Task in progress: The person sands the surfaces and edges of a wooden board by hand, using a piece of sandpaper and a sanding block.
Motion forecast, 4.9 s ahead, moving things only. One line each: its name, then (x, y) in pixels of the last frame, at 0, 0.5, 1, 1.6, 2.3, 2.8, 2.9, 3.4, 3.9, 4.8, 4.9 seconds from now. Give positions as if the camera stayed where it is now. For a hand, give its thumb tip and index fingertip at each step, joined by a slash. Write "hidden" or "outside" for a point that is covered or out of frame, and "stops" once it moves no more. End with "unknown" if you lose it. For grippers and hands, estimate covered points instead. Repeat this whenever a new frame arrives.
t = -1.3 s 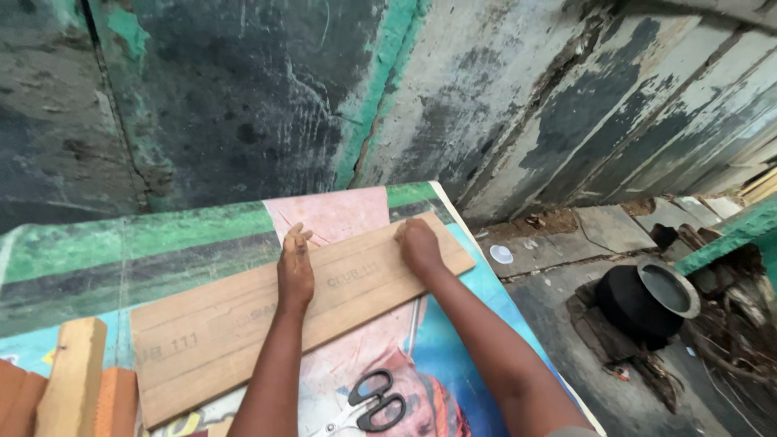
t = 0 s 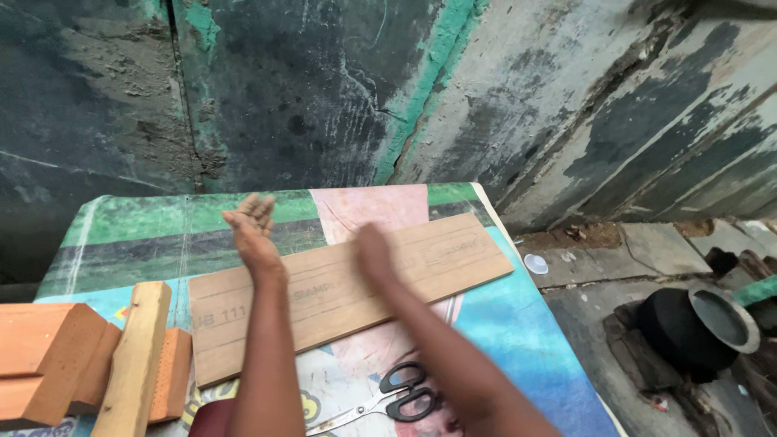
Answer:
small piece of sandpaper: (363, 235) (426, 234) (354, 240) (293, 282) (321, 295) (320, 304) (319, 307) (347, 305) (462, 281) (372, 314) (366, 317)
left hand: (226, 215)/(255, 196) (173, 225)/(209, 211) (169, 233)/(209, 215) (173, 227)/(213, 211) (171, 229)/(212, 212) (178, 227)/(219, 211) (176, 228)/(216, 211) (175, 227)/(215, 210) (178, 226)/(218, 211) stops
right hand: (360, 239)/(359, 240) (426, 239)/(426, 240) (349, 246)/(350, 247) (297, 298)/(295, 295) (324, 304)/(323, 301) (325, 318)/(324, 316) (325, 325)/(326, 325) (350, 312)/(349, 312) (451, 297)/(443, 294) (375, 330)/(372, 329) (375, 333)/(371, 331)

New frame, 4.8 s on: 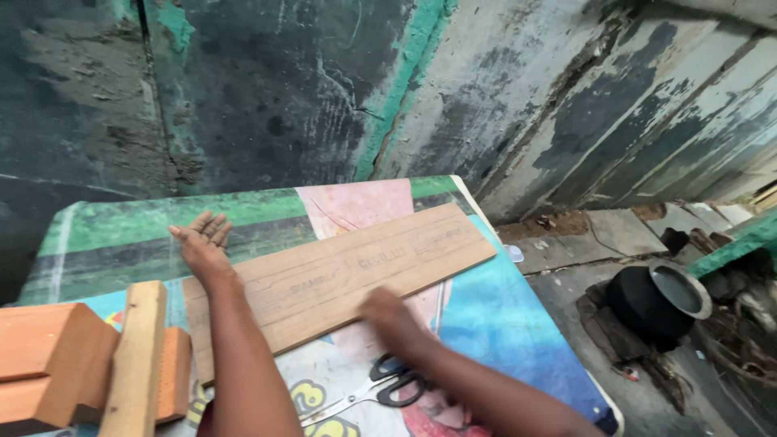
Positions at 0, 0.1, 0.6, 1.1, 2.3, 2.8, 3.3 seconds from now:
small piece of sandpaper: (367, 305) (361, 308) (422, 274) (474, 244) (462, 221) (397, 227) (340, 238)
left hand: (172, 228)/(208, 213) (171, 229)/(206, 212) (173, 228)/(209, 213) (175, 226)/(211, 211) (180, 222)/(214, 212) (183, 223)/(216, 214) (188, 223)/(219, 215)
right hand: (371, 319)/(368, 319) (371, 322)/(367, 321) (420, 286)/(423, 289) (465, 244)/(465, 246) (461, 222)/(460, 220) (389, 238)/(387, 237) (351, 250)/(353, 250)

